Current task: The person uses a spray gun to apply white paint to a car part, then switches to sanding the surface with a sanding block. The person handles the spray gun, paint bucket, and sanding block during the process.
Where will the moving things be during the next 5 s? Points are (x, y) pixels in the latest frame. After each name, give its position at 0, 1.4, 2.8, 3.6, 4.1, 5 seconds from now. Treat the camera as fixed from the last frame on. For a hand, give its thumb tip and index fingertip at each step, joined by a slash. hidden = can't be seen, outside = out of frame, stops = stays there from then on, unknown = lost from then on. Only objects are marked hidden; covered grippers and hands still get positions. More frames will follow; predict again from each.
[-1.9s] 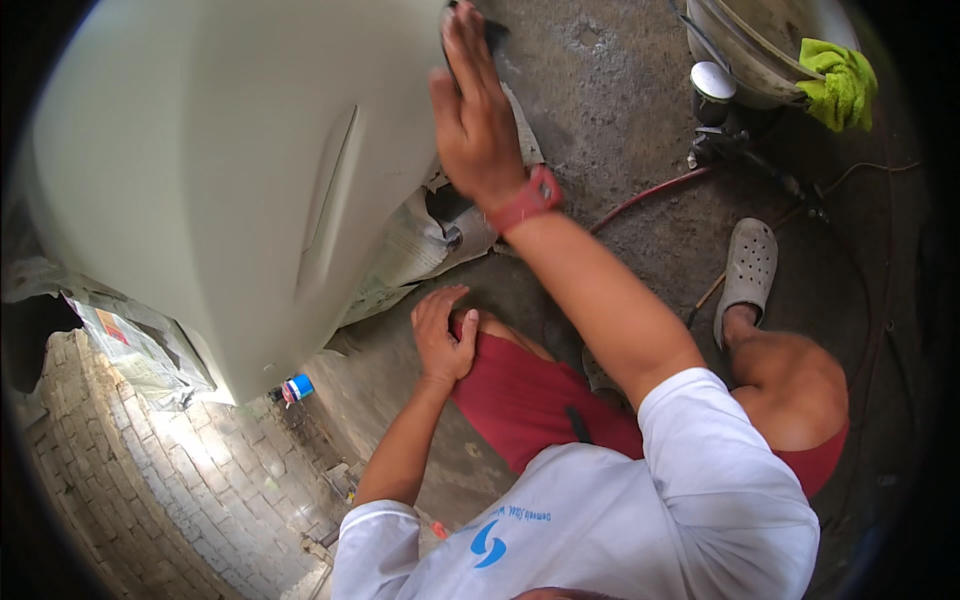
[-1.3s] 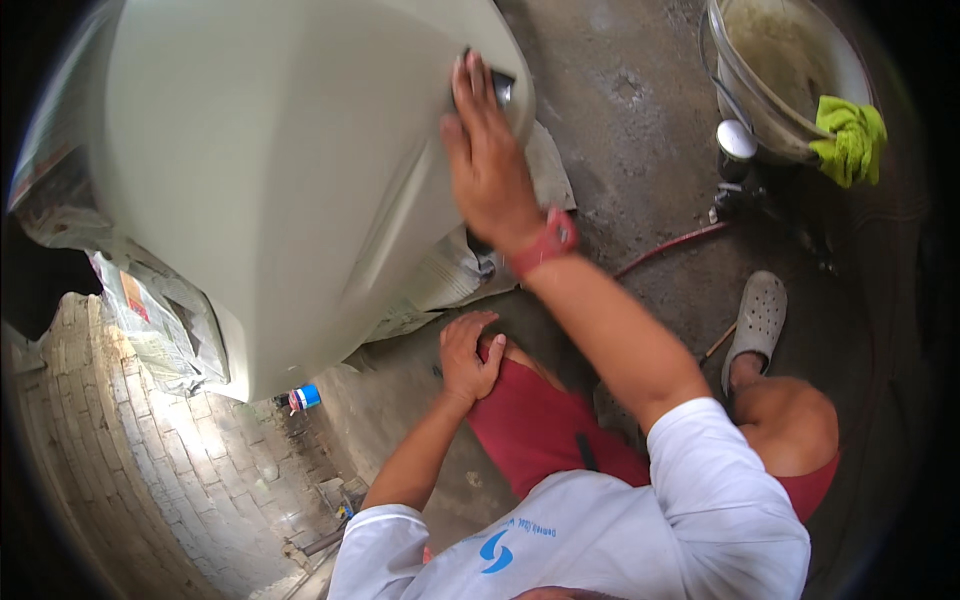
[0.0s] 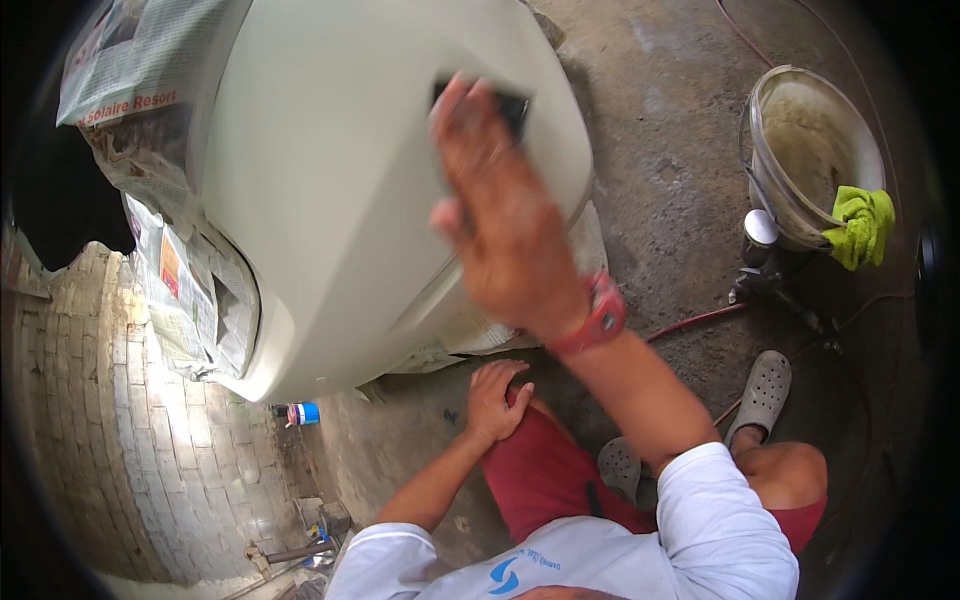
black sanding block: (480, 114) (420, 257) (354, 245) (494, 52) (487, 49) (538, 164)
right hand: (426, 204)/(429, 116) (407, 298)/(391, 227) (347, 295)/(323, 228) (440, 136)/(443, 65) (434, 126)/(437, 49) (494, 228)/(504, 159)

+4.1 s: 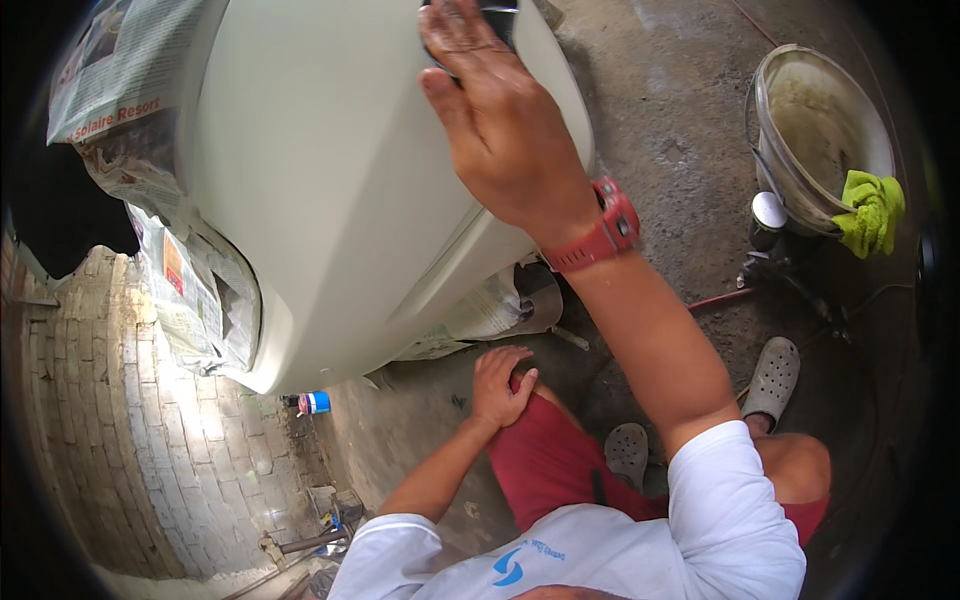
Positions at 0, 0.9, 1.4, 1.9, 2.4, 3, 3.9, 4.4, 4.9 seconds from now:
black sanding block: (471, 30) (533, 147) (577, 158) (588, 186) (548, 258) (606, 209) (524, 231) (521, 210) (516, 199)
right hand: (420, 112)/(419, 33) (489, 214)/(497, 143) (540, 201)/(550, 146) (556, 222)/(562, 172) (527, 291)/(536, 246) (575, 242)/(581, 200) (515, 263)/(511, 217) (499, 249)/(498, 198) (507, 234)/(497, 185)

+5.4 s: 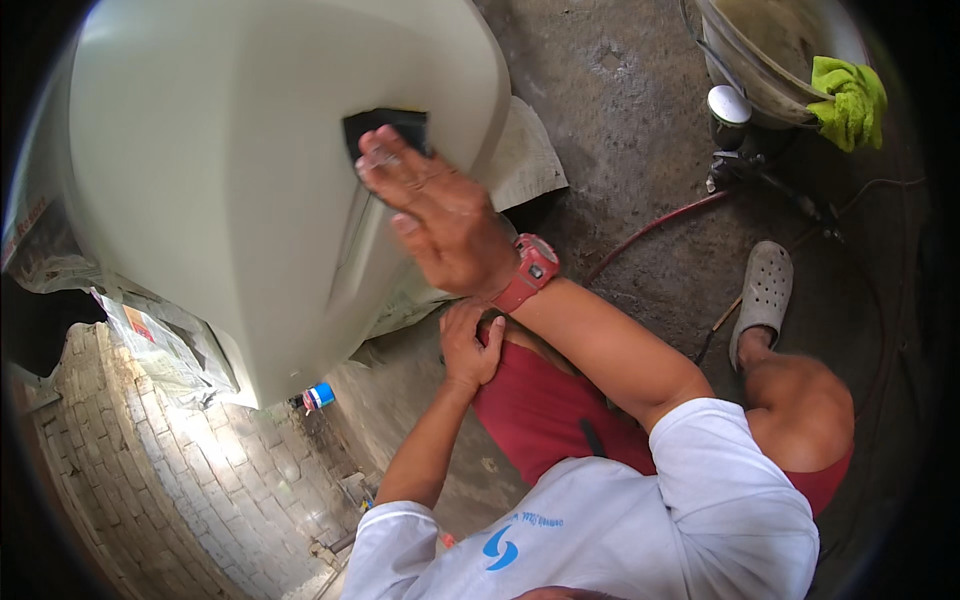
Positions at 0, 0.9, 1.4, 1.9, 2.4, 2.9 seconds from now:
black sanding block: (386, 142) (269, 173) (236, 186) (386, 46) (423, 34) (478, 85)
right hand: (393, 191)/(364, 137) (277, 230)/(236, 183) (251, 249)/(223, 201) (376, 110)/(354, 63) (424, 69)/(403, 39) (458, 137)/(447, 93)

